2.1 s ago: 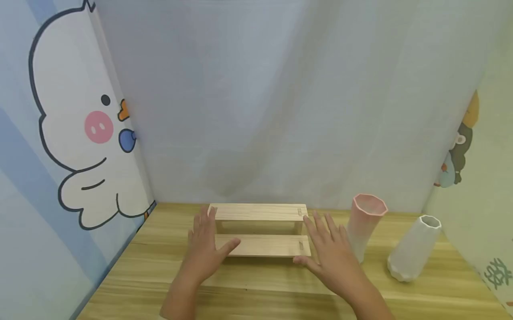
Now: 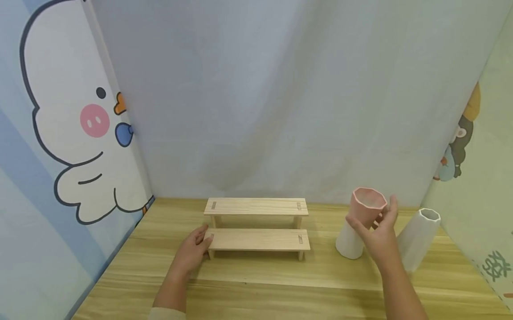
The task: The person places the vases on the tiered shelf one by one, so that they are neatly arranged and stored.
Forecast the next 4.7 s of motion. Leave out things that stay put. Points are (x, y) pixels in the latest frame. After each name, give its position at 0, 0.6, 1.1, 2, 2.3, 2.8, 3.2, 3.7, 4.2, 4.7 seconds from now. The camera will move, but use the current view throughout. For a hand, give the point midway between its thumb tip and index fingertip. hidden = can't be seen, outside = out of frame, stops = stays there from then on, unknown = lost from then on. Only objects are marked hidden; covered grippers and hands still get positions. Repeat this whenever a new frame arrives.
pink and white gradient vase: (359, 223) (360, 223) (360, 225) (360, 226) (361, 224) (356, 221) (346, 222) (330, 227) (314, 231) (290, 227)
right hand: (363, 203) (353, 209) (348, 212) (350, 210) (350, 208) (343, 205) (332, 207) (316, 213) (301, 218) (280, 214)

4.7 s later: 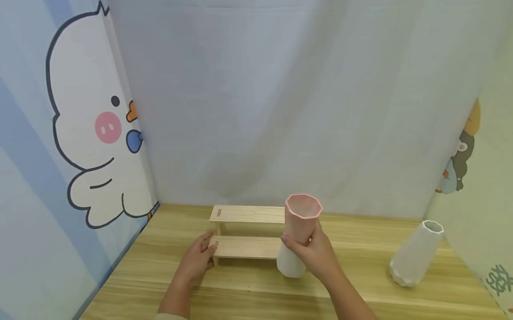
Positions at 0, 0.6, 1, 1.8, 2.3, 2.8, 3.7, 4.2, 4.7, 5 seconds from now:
pink and white gradient vase: (297, 236) (278, 233) (264, 227) (242, 220) (236, 218) (233, 218) stops
right hand: (285, 222) (267, 220) (255, 216) (234, 209) (229, 209) (226, 209) (224, 210) (225, 209) (225, 209) (234, 205)

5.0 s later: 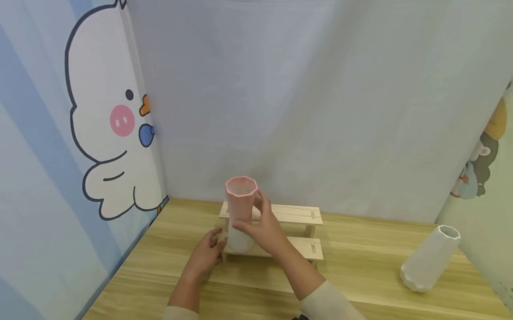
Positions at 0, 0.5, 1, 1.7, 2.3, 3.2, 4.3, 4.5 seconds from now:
right hand: (245, 202) (275, 209) (303, 222) (318, 227) (349, 244) (439, 236) (438, 233) (428, 234)

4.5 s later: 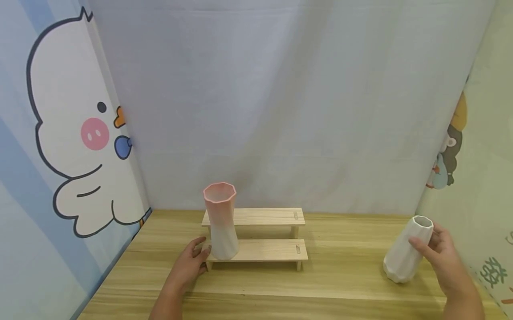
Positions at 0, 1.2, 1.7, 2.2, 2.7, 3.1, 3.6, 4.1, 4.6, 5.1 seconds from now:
white ribbed vase: (408, 250) (408, 250) (409, 249) (409, 246) (395, 240) (376, 238) (360, 237) (350, 236) (342, 234) (334, 233)
right hand: (406, 226) (390, 228) (390, 228) (390, 226) (377, 222) (359, 220) (343, 220) (334, 220) (325, 218) (318, 217)

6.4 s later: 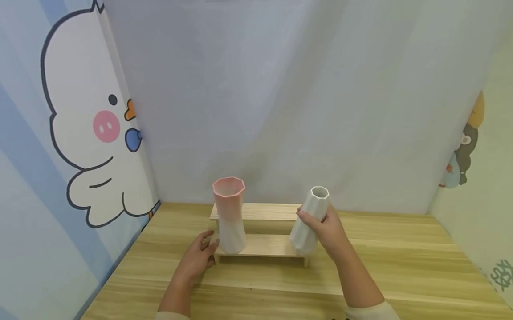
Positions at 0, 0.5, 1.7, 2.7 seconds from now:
white ribbed vase: (310, 220) (301, 217) (294, 217) (295, 217)
right hand: (296, 206) (289, 201) (283, 198) (284, 199)

